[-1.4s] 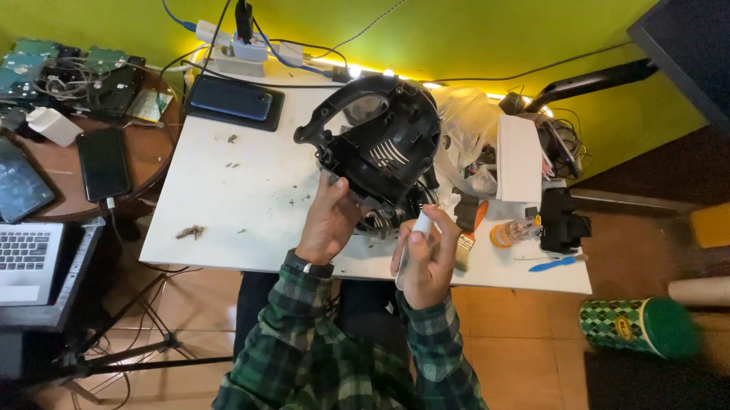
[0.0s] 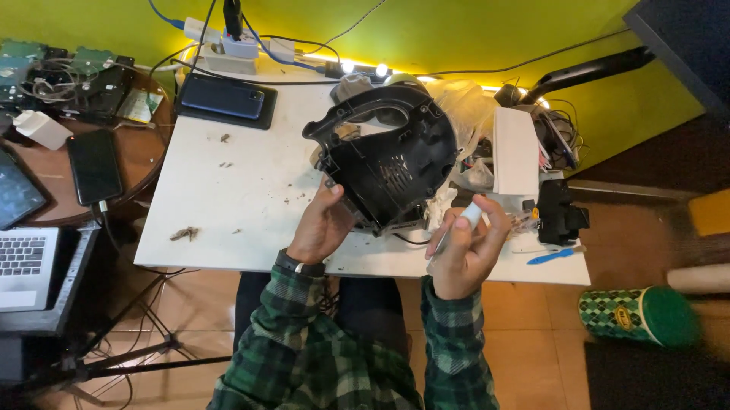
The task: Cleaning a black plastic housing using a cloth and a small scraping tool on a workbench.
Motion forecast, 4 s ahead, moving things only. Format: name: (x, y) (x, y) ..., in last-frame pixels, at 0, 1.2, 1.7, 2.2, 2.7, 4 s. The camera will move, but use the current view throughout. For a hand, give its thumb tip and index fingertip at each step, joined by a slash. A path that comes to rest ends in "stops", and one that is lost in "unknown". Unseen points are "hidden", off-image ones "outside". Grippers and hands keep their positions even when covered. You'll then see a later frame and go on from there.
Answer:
black plastic housing: (386, 157) (393, 188) (390, 191) (379, 190) (384, 171) (377, 143)
small clear spray bottle with white cap: (459, 228) (489, 224) (474, 213) (401, 215) (392, 233) (426, 232)
left hand: (341, 185)/(342, 150) (329, 190)/(351, 174) (327, 194)/(347, 171) (323, 196)/(342, 170) (328, 192)/(337, 164) (351, 199)/(341, 168)
right hand: (467, 222)/(479, 199) (492, 222)/(509, 194) (477, 209)/(489, 183) (400, 218)/(402, 186) (388, 233)/(392, 204) (424, 227)/(429, 209)

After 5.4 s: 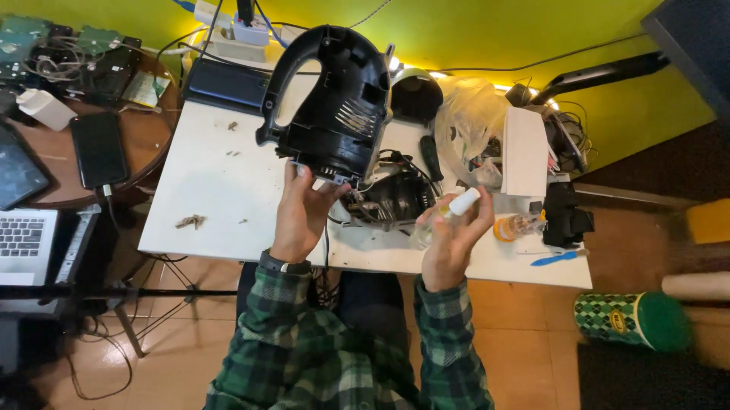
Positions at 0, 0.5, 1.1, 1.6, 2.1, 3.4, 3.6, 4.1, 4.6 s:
black plastic housing: (334, 108) (361, 120) (394, 130) (392, 149) (392, 164) (382, 171) (382, 173) (385, 164) (382, 177)
small clear spray bottle with white cap: (445, 216) (402, 242) (408, 236) stops
crumpled white cloth: (448, 204) (448, 204) (453, 200) (475, 193) (396, 191) (376, 200) (380, 206) (355, 184) (346, 208)
left hand: (301, 167)/(301, 143) (320, 173)/(324, 153) (361, 180)/(346, 152) (344, 178)/(339, 149) (328, 171)/(327, 142) (323, 170)/(321, 148) (318, 175)/(321, 151) (318, 176)/(317, 155) (318, 178)/(319, 159)
right hand: (443, 215)/(484, 190) (385, 247)/(424, 225) (440, 215)/(451, 203) (472, 207)/(474, 188) (397, 200)/(390, 187) (379, 207)/(376, 188) (381, 210)/(375, 195) (361, 186)/(351, 172) (353, 219)/(345, 202)

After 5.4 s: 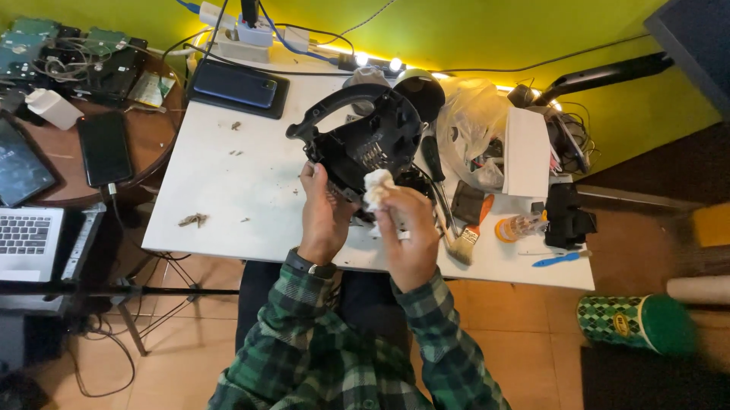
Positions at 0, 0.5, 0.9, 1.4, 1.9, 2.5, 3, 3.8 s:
black plastic housing: (363, 142) (376, 148) (381, 145) (385, 143) (383, 141) (386, 141) (383, 141) (407, 170)
crumpled white cloth: (379, 190) (391, 194) (388, 194) (392, 205) (384, 212) (425, 175) (450, 161) (507, 169)
left hand: (318, 163)/(316, 155) (331, 169)/(324, 154) (334, 166)/(332, 150) (344, 174)/(366, 165) (342, 176)/(359, 170) (345, 165)/(349, 156) (340, 157)/(333, 150) (353, 168)/(369, 169)
right hand: (380, 208)/(386, 198) (396, 207)/(390, 193) (387, 207)/(384, 195) (394, 209)/(399, 198) (397, 204)/(401, 193) (425, 185)/(423, 177) (455, 180)/(457, 165) (530, 179)/(545, 166)

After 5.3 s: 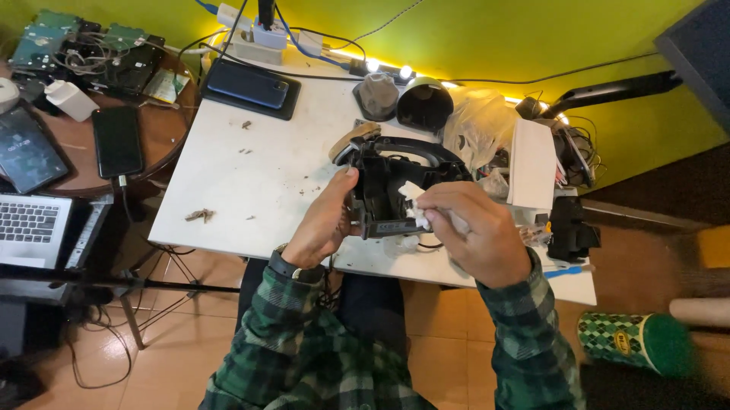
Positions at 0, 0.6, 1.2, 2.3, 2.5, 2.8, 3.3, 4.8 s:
black plastic housing: (399, 186) (398, 181) (404, 170) (412, 192) (417, 193) (410, 191) (416, 187) (397, 185)
crumpled white cloth: (415, 202) (388, 220) (455, 178) (451, 174) (461, 173) (445, 184) (443, 186) (403, 178)
left hand: (354, 166)/(365, 167) (351, 174)/(347, 167) (358, 160)/(347, 151) (390, 202)/(376, 162) (393, 204)/(380, 164) (389, 199)/(377, 160) (393, 195)/(379, 155) (351, 181)/(358, 159)
right hand: (426, 211)/(419, 205) (388, 218)/(379, 209) (468, 186)/(467, 177) (450, 185)/(458, 155) (456, 174)/(468, 167) (437, 182)/(445, 169) (436, 181)/(444, 178) (403, 175)/(406, 168)

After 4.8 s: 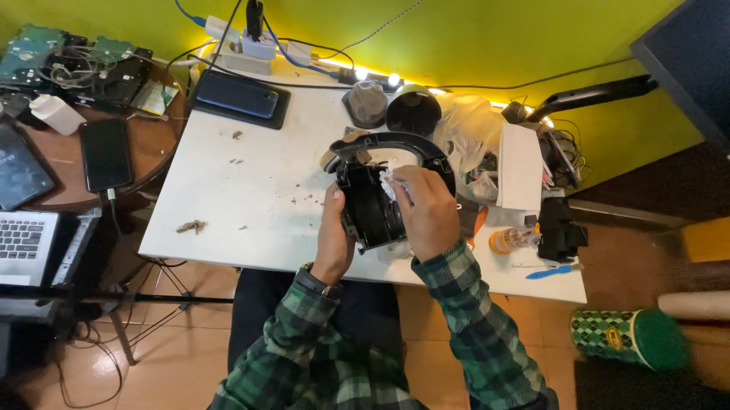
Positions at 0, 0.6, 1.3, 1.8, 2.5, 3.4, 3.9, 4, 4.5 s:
crumpled white cloth: (391, 184) (378, 222) (419, 202) (452, 184) (400, 223) (385, 230) (490, 207) (488, 206) (434, 216)
left hand: (340, 189)/(346, 167) (339, 185)/(341, 164) (334, 185)/(333, 161) (321, 194)/(322, 164) (323, 192)/(319, 163) (320, 192)/(317, 165) (317, 193)/(318, 165) (317, 194)/(318, 164) (325, 198)/(326, 168)
right hand: (391, 182)/(394, 175) (386, 224)/(381, 214) (383, 219)/(377, 214) (479, 188)/(464, 171) (409, 234)/(402, 223) (397, 232)/(380, 217) (507, 207)/(492, 191) (492, 206)/(488, 193) (434, 217)/(435, 205)

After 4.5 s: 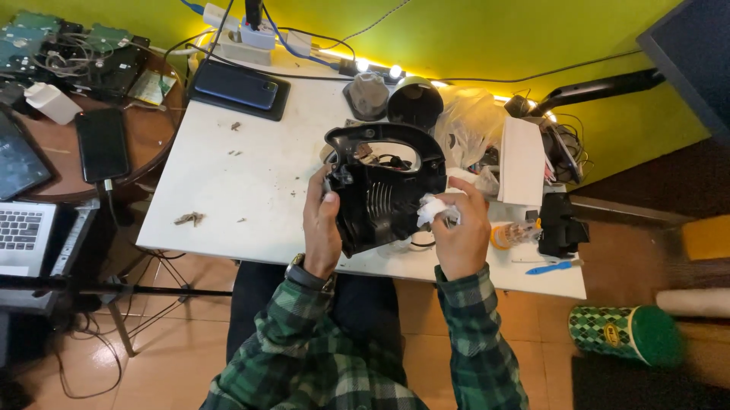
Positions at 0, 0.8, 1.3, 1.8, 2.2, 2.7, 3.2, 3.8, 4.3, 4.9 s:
black plastic housing: (384, 188) (385, 188) (384, 190) (388, 195) (377, 190) (377, 188) (383, 200) (366, 180) (368, 182) (375, 194)
crumpled white cloth: (437, 210) (490, 195) (444, 208) (423, 232) (428, 231) (431, 229) (415, 244) (454, 242) (430, 232) (406, 240)
left hand: (327, 190)/(328, 160) (329, 187)/(328, 158) (333, 180)/(331, 153) (342, 188)/(342, 159) (315, 181)/(329, 157) (314, 184)/(326, 155) (325, 190)/(335, 163) (296, 181)/(308, 152) (301, 183)/(312, 150) (321, 191)/(328, 162)
right hand: (437, 211)/(438, 198) (481, 190)/(499, 183) (442, 212)/(447, 190) (436, 249)/(420, 221) (432, 239)/(417, 221) (420, 234)/(421, 216) (423, 261)/(409, 229) (431, 238)/(448, 224) (425, 239)/(425, 212) (413, 253)/(408, 229)

